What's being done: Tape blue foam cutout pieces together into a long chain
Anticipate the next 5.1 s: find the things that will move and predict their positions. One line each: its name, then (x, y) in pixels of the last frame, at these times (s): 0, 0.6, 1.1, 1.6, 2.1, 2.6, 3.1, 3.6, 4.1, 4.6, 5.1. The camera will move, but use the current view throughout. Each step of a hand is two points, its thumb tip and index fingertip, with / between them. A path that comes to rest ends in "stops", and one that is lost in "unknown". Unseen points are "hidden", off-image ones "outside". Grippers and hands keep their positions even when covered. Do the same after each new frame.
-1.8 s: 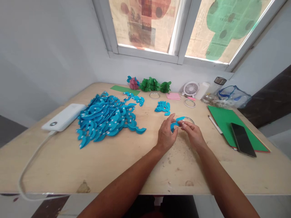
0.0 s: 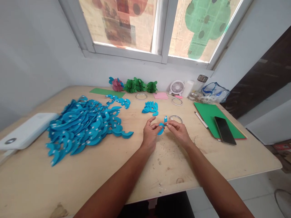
right hand: (167, 125)/(163, 125) (167, 127)/(168, 129) (166, 130)/(167, 131) (165, 130)/(167, 132) (165, 131)/(166, 132) (166, 130)/(166, 132) (168, 127)/(168, 130) (168, 127)/(169, 130) (166, 127)/(168, 130) stops

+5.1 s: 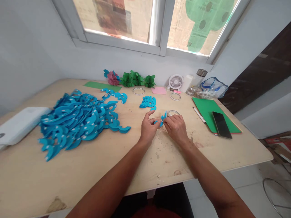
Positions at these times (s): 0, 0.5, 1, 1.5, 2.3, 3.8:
blue foam cutout chain: (163, 119) (161, 120) (160, 119) (164, 118) (168, 116) (164, 112)

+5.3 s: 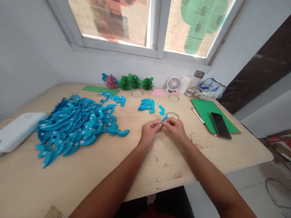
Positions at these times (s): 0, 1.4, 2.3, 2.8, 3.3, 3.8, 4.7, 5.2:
blue foam cutout chain: (163, 114) (163, 114) (162, 113) (160, 113) (164, 114) (164, 115) (156, 123) (157, 126)
left hand: (163, 124)/(163, 123) (162, 124)/(163, 125) (160, 124)/(161, 123) (158, 121)/(159, 121) (163, 123)/(163, 124) (163, 122)/(162, 120) (158, 122)/(156, 117) (160, 122)/(157, 123)
right hand: (163, 124)/(163, 125) (164, 125)/(162, 126) (164, 124)/(160, 124) (168, 119)/(166, 119) (165, 121)/(165, 124) (165, 121)/(164, 124) (163, 123)/(163, 130) (175, 117)/(172, 118)

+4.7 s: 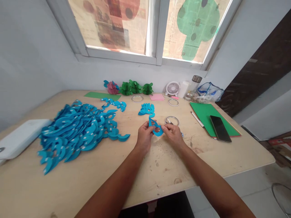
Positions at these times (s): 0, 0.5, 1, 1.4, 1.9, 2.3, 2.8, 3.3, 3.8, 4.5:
blue foam cutout chain: (156, 127) (157, 130) (159, 132) stops
left hand: (157, 126)/(156, 121) (159, 127)/(157, 127) (161, 129)/(159, 129) (160, 129)/(159, 127) stops
right hand: (163, 127)/(163, 134) (174, 121)/(171, 122) (172, 124)/(170, 121) (172, 121)/(170, 120) (170, 120)/(169, 122) (170, 120)/(170, 122) (162, 122)/(163, 123) (159, 126)/(158, 127) stops

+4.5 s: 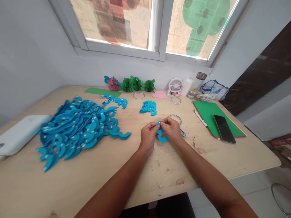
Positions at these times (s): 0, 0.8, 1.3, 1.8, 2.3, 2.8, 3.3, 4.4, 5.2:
blue utility knife: (181, 131) (181, 131) (181, 131) (181, 131) (181, 131) (181, 131) (174, 125) stops
right hand: (161, 124)/(161, 125) (161, 124)/(161, 125) (161, 124)/(159, 126) (161, 124)/(158, 126) (162, 124)/(161, 125) (164, 122)/(164, 124) (174, 121)/(172, 120) stops

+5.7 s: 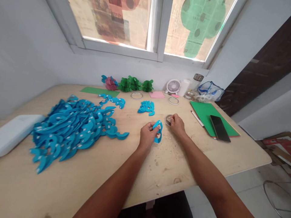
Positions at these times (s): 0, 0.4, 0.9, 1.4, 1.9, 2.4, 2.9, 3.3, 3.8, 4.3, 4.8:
blue foam cutout chain: (158, 131) (158, 131) (157, 130) (157, 130) (157, 130) (157, 129) (157, 130) (157, 129) (153, 124) (154, 127) (157, 126)
blue utility knife: (170, 124) (170, 125) (169, 126) (169, 126) (169, 126) (169, 126) (169, 126) (170, 124) (172, 130) hidden hidden
left hand: (161, 126)/(159, 126) (161, 127)/(159, 125) (160, 126)/(159, 126) (160, 126)/(159, 126) (160, 126)/(159, 126) (160, 126)/(159, 126) (160, 126)/(159, 127) (160, 126)/(160, 126) (155, 125)/(155, 122) (157, 122)/(155, 120) (159, 126)/(159, 127)
right hand: (172, 119)/(170, 119) (172, 119)/(170, 119) (171, 123)/(168, 123) (170, 124)/(168, 124) (171, 124)/(169, 125) (171, 124)/(169, 125) (171, 123)/(170, 123) (172, 122)/(171, 123) (165, 122)/(165, 123) (160, 126)/(160, 127) (163, 123)/(163, 124)

